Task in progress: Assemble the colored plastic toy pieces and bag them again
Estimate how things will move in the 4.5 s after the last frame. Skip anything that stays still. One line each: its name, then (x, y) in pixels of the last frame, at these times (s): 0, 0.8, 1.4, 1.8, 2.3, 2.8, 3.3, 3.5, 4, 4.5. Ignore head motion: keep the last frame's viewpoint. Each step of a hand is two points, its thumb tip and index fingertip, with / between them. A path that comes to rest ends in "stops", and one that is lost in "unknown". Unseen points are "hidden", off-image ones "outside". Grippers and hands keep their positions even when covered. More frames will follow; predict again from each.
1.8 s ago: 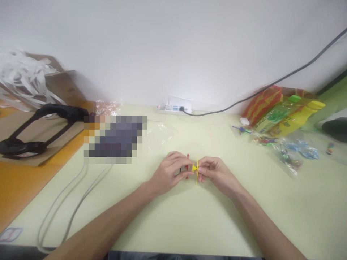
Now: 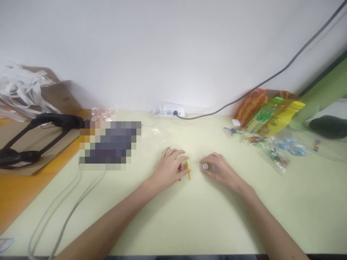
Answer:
yellow plastic stick: (189, 170) hidden hidden hidden (184, 158) stops
white plastic stick: (212, 168) (212, 168) (212, 169) (213, 166) (206, 175) (201, 180) (200, 174) stops
white suction cup: (205, 166) (197, 175) (193, 174) (192, 173) (195, 176) (195, 174) stops
left hand: (189, 170)/(188, 163) (200, 177)/(198, 176) (196, 178)/(197, 175) (197, 178)/(196, 174) (199, 180)/(202, 177) (197, 176)/(201, 172) (199, 177)/(200, 172) (199, 177)/(199, 170) (200, 178)/(200, 171) (199, 175)/(200, 169)
right hand: (202, 171)/(199, 166) (217, 161)/(217, 163) (213, 167)/(213, 169) (215, 163)/(216, 166) (204, 169)/(204, 174) (198, 172)/(198, 177) (200, 171)/(200, 172) (201, 171)/(201, 172) (198, 169)/(200, 168) (199, 168)/(202, 162)

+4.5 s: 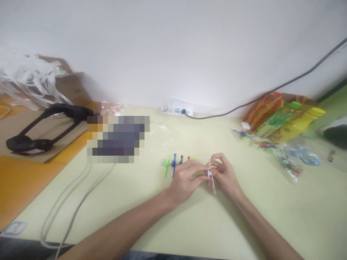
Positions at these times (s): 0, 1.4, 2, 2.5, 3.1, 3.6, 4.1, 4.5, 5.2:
white plastic stick: (212, 178) (213, 167) (202, 169) (202, 169) (202, 166) hidden hidden hidden (205, 168)
white suction cup: (209, 173) (211, 166) (203, 166) stops
clear plastic bag: (162, 134) (162, 134) (162, 134) (162, 134) (162, 134) (162, 134) (162, 134) (162, 134) (166, 142)
left hand: (211, 176)/(212, 171) (164, 155)/(168, 153) (163, 156)/(167, 154) (163, 158)/(167, 156) (163, 158)/(168, 156) (165, 167)/(168, 158) (166, 167)/(169, 161) (169, 168)/(171, 161) (160, 152)/(163, 145)
right hand: (212, 169)/(212, 163) (210, 161)/(210, 155) (207, 165)/(204, 165) (202, 170)/(202, 164) (205, 170)/(201, 166) (206, 171)/(199, 162) (204, 172)/(200, 160) (204, 169)/(200, 161) (164, 185)/(170, 184)

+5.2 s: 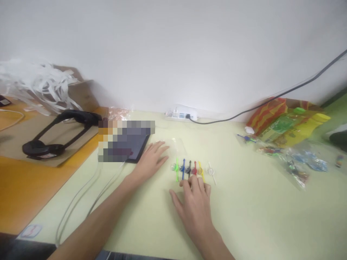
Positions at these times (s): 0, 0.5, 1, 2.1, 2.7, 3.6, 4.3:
green plastic toy: (177, 169) (177, 169) (169, 171) (185, 181) (182, 190) (169, 184) (154, 195)
clear plastic bag: (171, 147) (170, 151) (170, 152) (156, 187) (160, 183) (159, 179) (160, 194)
left hand: (167, 157)/(169, 150) (167, 158)/(168, 158) (163, 163)/(167, 153) (139, 173)/(138, 160) (167, 191)/(159, 193) (163, 185)/(153, 193) (160, 211)/(169, 175)
right hand: (173, 190)/(177, 189) (175, 182)/(178, 182) (179, 177)/(177, 181) (199, 179)/(195, 183) (199, 192)/(194, 196) (181, 189)/(179, 194) (165, 194)/(169, 191)

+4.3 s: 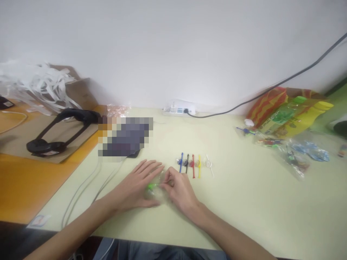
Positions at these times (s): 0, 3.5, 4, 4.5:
green plastic toy: (152, 187) hidden hidden (147, 176)
clear plastic bag: (157, 186) (164, 173) (164, 173) (161, 172)
left hand: (158, 202)/(166, 168) (167, 182)/(169, 159) (167, 183)/(169, 158) (158, 190)/(163, 155)

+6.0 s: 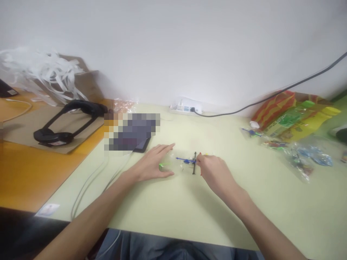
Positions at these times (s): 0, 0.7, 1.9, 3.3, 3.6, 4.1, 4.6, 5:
blue plastic toy: (186, 160) (165, 159) (164, 165) stops
black plastic toy: (194, 163) (194, 163) (194, 163) (183, 163) (179, 160) (184, 157) (175, 160) (168, 155)
right hand: (203, 163)/(201, 168) (176, 158)/(174, 159) (199, 164)/(205, 162) (198, 165)/(195, 172) (192, 162)/(192, 167) (195, 161)/(195, 163) (190, 159)/(185, 164) (175, 158)/(172, 160)

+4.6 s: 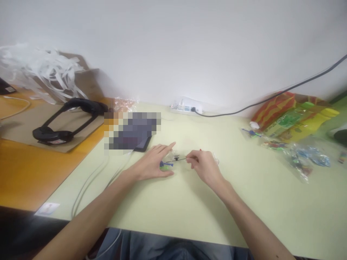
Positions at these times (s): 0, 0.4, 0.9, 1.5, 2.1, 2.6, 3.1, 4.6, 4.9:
yellow plastic stick: (207, 161) (207, 161) (207, 161) (207, 161) (207, 161) (207, 161) (207, 161) (203, 160) (189, 158)
yellow suction cup: (206, 161) (206, 161) (206, 161) (206, 161) (206, 161) (206, 161) (206, 161) (203, 162) (188, 161)
black plastic toy: (177, 159) (170, 155) (168, 155) stops
red plastic toy: (200, 158) (200, 158) (200, 158) (200, 158) (194, 159) (187, 162) (167, 158) (167, 161) (167, 161)
right hand: (191, 158)/(186, 164) (176, 157)/(172, 159) (172, 157)/(169, 159) (205, 169)/(211, 175) (203, 167)/(202, 175) (201, 161)/(201, 165) (177, 157)/(175, 158) (214, 170)/(213, 174) (203, 163)/(201, 165)

